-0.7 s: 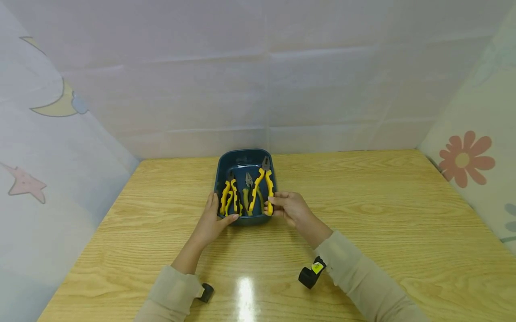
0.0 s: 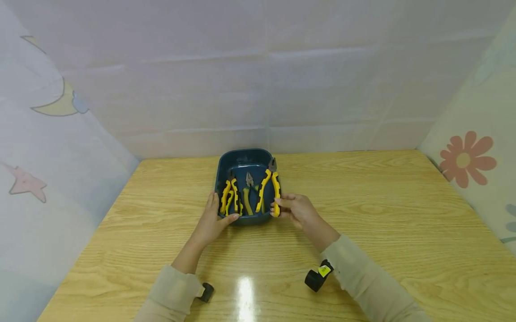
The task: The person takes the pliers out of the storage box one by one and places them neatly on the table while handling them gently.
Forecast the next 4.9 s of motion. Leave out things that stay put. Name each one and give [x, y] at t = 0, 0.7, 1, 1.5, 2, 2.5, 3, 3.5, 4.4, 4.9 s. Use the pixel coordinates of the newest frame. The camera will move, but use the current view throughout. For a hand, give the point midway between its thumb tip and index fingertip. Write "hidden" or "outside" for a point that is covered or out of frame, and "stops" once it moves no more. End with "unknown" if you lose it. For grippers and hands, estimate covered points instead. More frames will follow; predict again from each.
yellow and black handled pliers: hidden [277, 184] [279, 185] [283, 188] [286, 190] [287, 192] [291, 194] [291, 196] [290, 200] [290, 201]

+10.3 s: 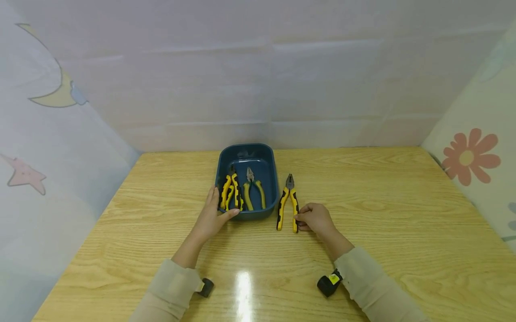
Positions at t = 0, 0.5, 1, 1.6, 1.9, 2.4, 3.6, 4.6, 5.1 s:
right hand: [302, 216] [302, 212] [299, 207] [294, 201] [289, 198] [285, 194] [277, 190] [269, 188] unknown

